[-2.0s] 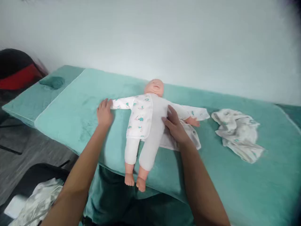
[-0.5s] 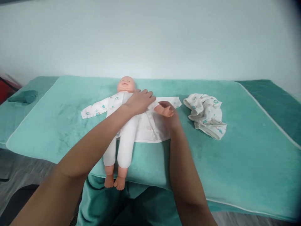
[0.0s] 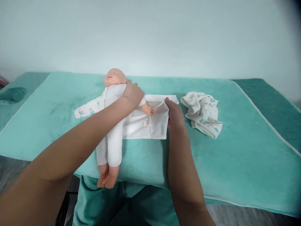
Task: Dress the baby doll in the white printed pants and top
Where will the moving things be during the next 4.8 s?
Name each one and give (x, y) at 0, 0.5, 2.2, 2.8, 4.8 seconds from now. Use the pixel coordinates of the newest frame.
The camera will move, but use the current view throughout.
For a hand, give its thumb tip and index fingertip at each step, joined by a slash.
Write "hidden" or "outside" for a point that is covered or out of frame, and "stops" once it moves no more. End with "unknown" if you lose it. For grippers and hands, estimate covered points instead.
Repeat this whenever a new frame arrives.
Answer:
baby doll: (113, 116) (118, 121) (113, 116) stops
white printed top: (136, 118) (134, 116) (119, 105) (120, 102) (59, 140)
white printed pants: (202, 112) (202, 112) (202, 112) (202, 112) (113, 136)
left hand: (143, 100)/(141, 98) (146, 99)/(151, 96) (106, 105)/(108, 101) (104, 112)/(105, 109) unknown
right hand: (165, 98)/(160, 103) (147, 114)/(144, 100) (132, 108)/(134, 105) (137, 113)/(139, 111) (51, 199)/(87, 173)

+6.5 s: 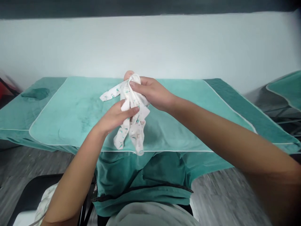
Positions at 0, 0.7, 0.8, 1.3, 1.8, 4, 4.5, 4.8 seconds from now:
white printed pants: (133, 114) (134, 121) (134, 123) (138, 134) (137, 143) (140, 113) (138, 115) (138, 108)
left hand: (138, 106)/(136, 105) (136, 117)/(138, 116) (136, 118)/(137, 114) (139, 133)/(141, 125) (139, 134)/(141, 130) (142, 98)/(141, 95) (139, 107)/(134, 108) (134, 93)/(130, 100)
right hand: (129, 82)/(129, 93) (134, 95)/(131, 100) (135, 96)/(131, 103) (144, 119)/(139, 121) (142, 139)/(139, 137) (146, 104)/(146, 104) (147, 111)/(144, 107) (133, 107)/(137, 107)

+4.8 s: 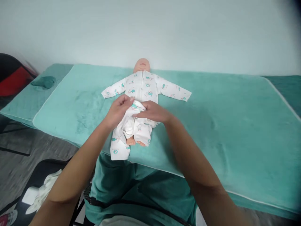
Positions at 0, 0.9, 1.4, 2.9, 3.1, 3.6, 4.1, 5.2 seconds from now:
white printed pants: (132, 127) (138, 122) (137, 124) (139, 124) (139, 125) (135, 134) (134, 144) (133, 140)
left hand: (135, 97)/(130, 106) (133, 101)/(133, 109) (132, 105)/(133, 107) (132, 113)/(130, 114) (132, 115)/(130, 116) (129, 131)/(128, 130) (127, 145)/(127, 142) (126, 142)/(125, 138)
right hand: (132, 117)/(138, 115) (139, 110)/(137, 109) (138, 126)/(132, 115) (137, 128)/(130, 117) (135, 122)/(131, 116) unknown

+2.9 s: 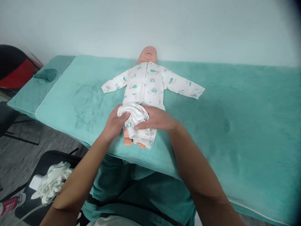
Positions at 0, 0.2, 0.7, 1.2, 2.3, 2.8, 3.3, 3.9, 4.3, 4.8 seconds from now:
white printed pants: (138, 124) (137, 124) (132, 135) (132, 144) (133, 140) (133, 136) (132, 132) (132, 135) (132, 135) (133, 132)
left hand: (130, 111)/(128, 111) (129, 113)/(129, 114) (125, 132)/(125, 130) (123, 146)/(123, 142) (122, 142)/(123, 137) (121, 134)/(120, 131) (120, 124)/(118, 123) (116, 136)/(113, 133) (125, 143)/(126, 142) (121, 127)/(121, 125)
right hand: (134, 128)/(128, 115) (133, 121)/(129, 114) unknown

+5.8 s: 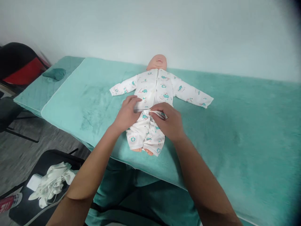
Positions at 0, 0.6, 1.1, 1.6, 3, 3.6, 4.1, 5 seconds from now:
white printed top: (154, 88) (156, 87) (158, 94) (153, 87) stops
white printed pants: (145, 132) (146, 133) (146, 133) (147, 134) (146, 134) (146, 133) (147, 131) (147, 123)
left hand: (141, 112)/(143, 102) (134, 99)/(133, 102) (129, 109)/(128, 109) (131, 124)/(133, 124) (130, 122)/(128, 122) (131, 121)/(128, 120) (133, 117)/(131, 117) (137, 97)/(135, 99)
right hand: (151, 113)/(151, 114) (159, 106)/(160, 109) (206, 110)/(207, 115) (165, 121)/(166, 122) (163, 121)/(167, 121) (163, 119)/(168, 120) (166, 117)/(164, 107) (166, 100)/(168, 101)

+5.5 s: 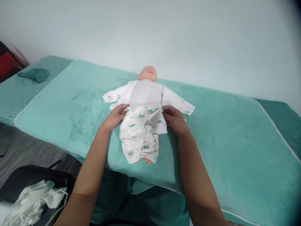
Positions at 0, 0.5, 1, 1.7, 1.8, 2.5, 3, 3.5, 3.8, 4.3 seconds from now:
white printed pants: (142, 132) (142, 132) (140, 130) (141, 129) (141, 127) (140, 127) (140, 125) (142, 122) stops
left hand: (131, 116)/(130, 110) (131, 113)/(129, 112) (131, 107)/(125, 106) (127, 102)/(130, 98) (127, 100)/(130, 97) (128, 97)/(129, 100) (131, 97)/(130, 98) (131, 88)/(129, 91) (132, 91)/(130, 95) (132, 91)/(130, 96)
right hand: (160, 113)/(160, 110) (158, 116)/(161, 115) (157, 110)/(162, 106) (162, 105)/(160, 101) (160, 103)/(160, 100) (161, 97)/(160, 101) (159, 99)/(160, 98) (154, 85)/(161, 90) (157, 90)/(160, 91) (160, 99)/(160, 99)

